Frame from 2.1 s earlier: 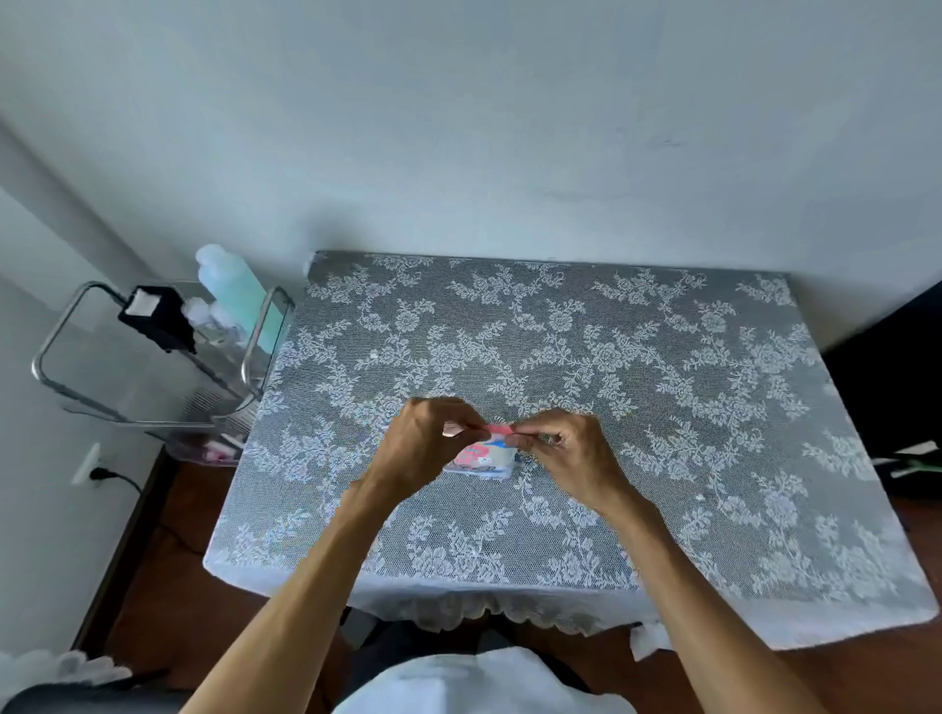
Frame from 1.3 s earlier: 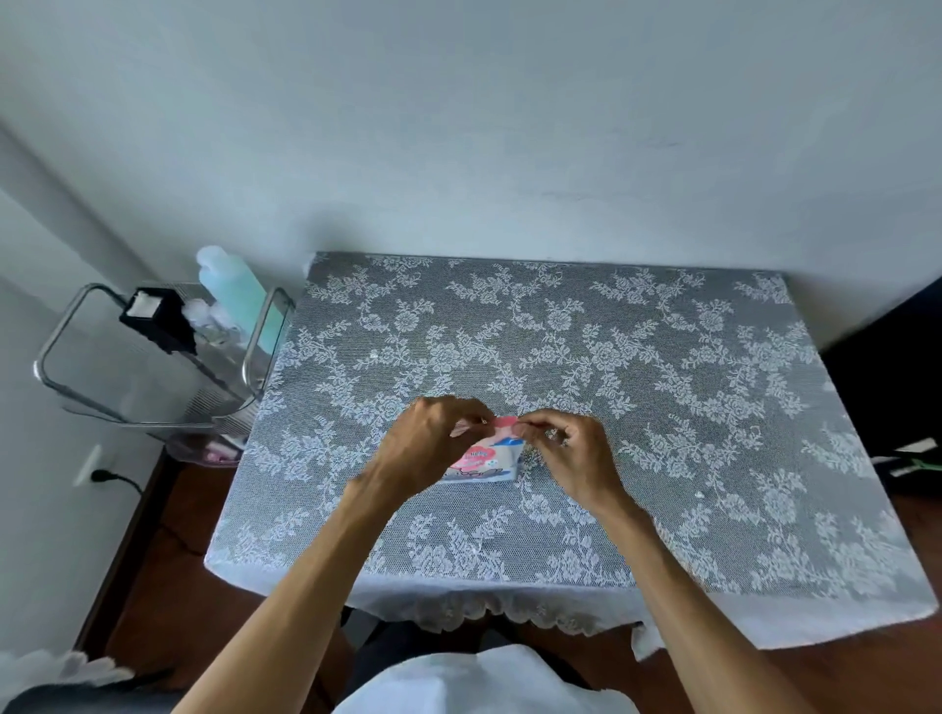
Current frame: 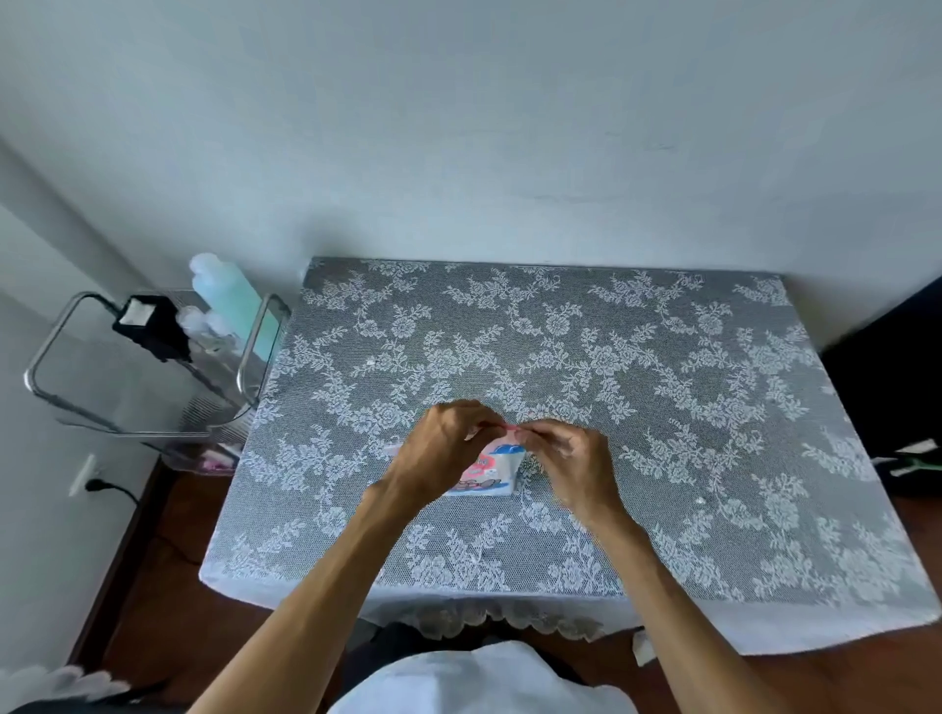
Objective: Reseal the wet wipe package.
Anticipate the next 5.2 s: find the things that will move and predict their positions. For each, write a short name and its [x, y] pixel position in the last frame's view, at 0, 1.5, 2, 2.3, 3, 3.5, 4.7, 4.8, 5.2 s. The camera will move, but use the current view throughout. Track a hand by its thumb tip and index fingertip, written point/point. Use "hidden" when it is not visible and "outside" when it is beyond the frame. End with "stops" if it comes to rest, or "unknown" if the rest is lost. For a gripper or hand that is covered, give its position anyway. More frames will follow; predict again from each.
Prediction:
wet wipe package with hippo print: [489, 465] [481, 466] [482, 473] [485, 470] [483, 473] [487, 468] [494, 456] [503, 452] [504, 462]
left hand: [502, 425]/[504, 422] [491, 428]/[489, 426] [480, 432]/[479, 431] [486, 427]/[482, 431] [479, 431]/[477, 431] [468, 435]/[466, 436] [436, 423]/[435, 423] [440, 427]/[440, 427] [453, 398]/[451, 398]
right hand: [523, 435]/[522, 424] [509, 433]/[507, 424] [503, 447]/[503, 431] [501, 441]/[502, 428] [501, 443]/[500, 432] [504, 441]/[504, 432] [562, 427]/[554, 421] [566, 419]/[558, 418] [553, 400]/[551, 397]

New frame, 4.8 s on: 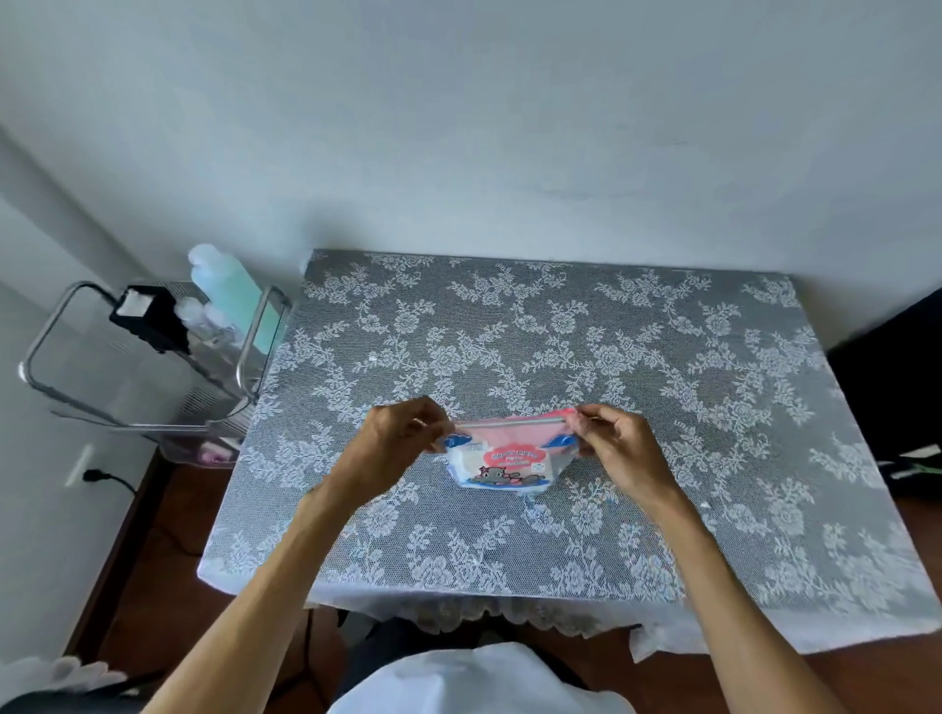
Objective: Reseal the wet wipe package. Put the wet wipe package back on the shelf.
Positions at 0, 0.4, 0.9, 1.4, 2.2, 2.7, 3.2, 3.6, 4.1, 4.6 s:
wet wipe package with hippo print: [508, 455] [508, 463] [502, 456] [502, 454] [503, 454] [495, 459] [495, 457] [495, 456] [497, 458] [454, 408]
left hand: [444, 429]/[444, 429] [457, 398]/[455, 398] [492, 466]/[493, 427] [500, 449]/[490, 412] [486, 428]/[476, 393] [486, 453]/[469, 411] [484, 456]/[474, 423] [482, 453]/[456, 418] [486, 485]/[456, 448] [444, 442]/[425, 400]
right hand: [573, 422]/[564, 421] [558, 401]/[556, 398] [509, 456]/[512, 422] [516, 446]/[527, 413] [529, 434]/[536, 401] [502, 452]/[520, 412] [509, 459]/[520, 425] [509, 454]/[521, 419] [513, 475]/[531, 446] [467, 435]/[480, 390]

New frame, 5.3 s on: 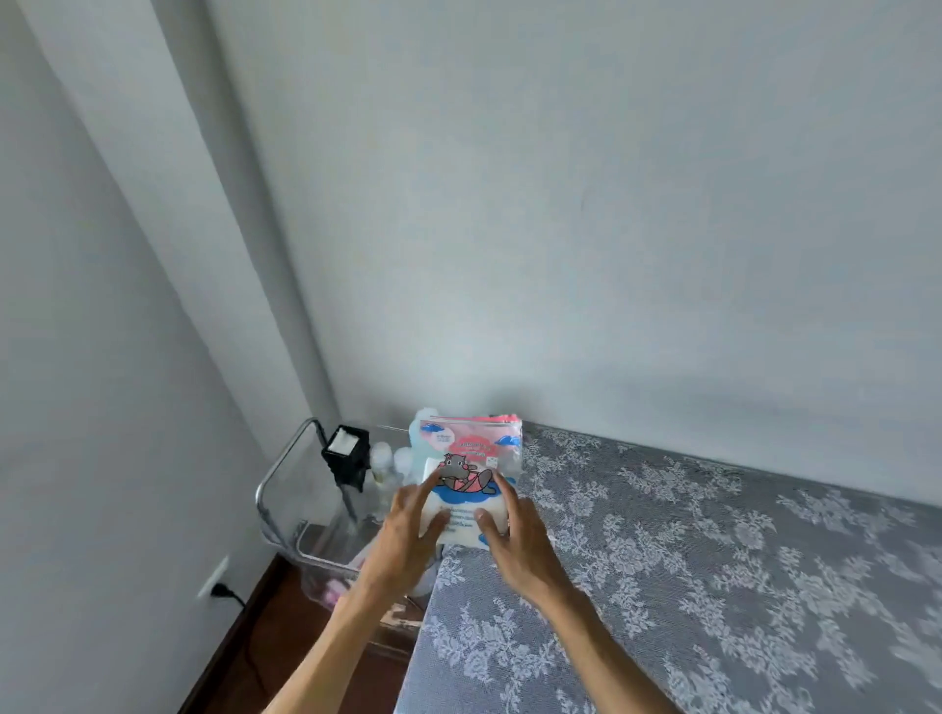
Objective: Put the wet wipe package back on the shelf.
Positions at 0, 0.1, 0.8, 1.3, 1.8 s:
wet wipe package with hippo print: [465, 480] [437, 471] [378, 509] [381, 524] [366, 514]
left hand: [448, 509]/[440, 462] [417, 502]/[414, 456] [355, 530]/[363, 499] [365, 542]/[369, 513] [354, 496]/[353, 480]
right hand: [478, 508]/[492, 467] [443, 500]/[461, 462] [379, 537]/[398, 505] [390, 550]/[401, 520] [366, 506]/[380, 483]

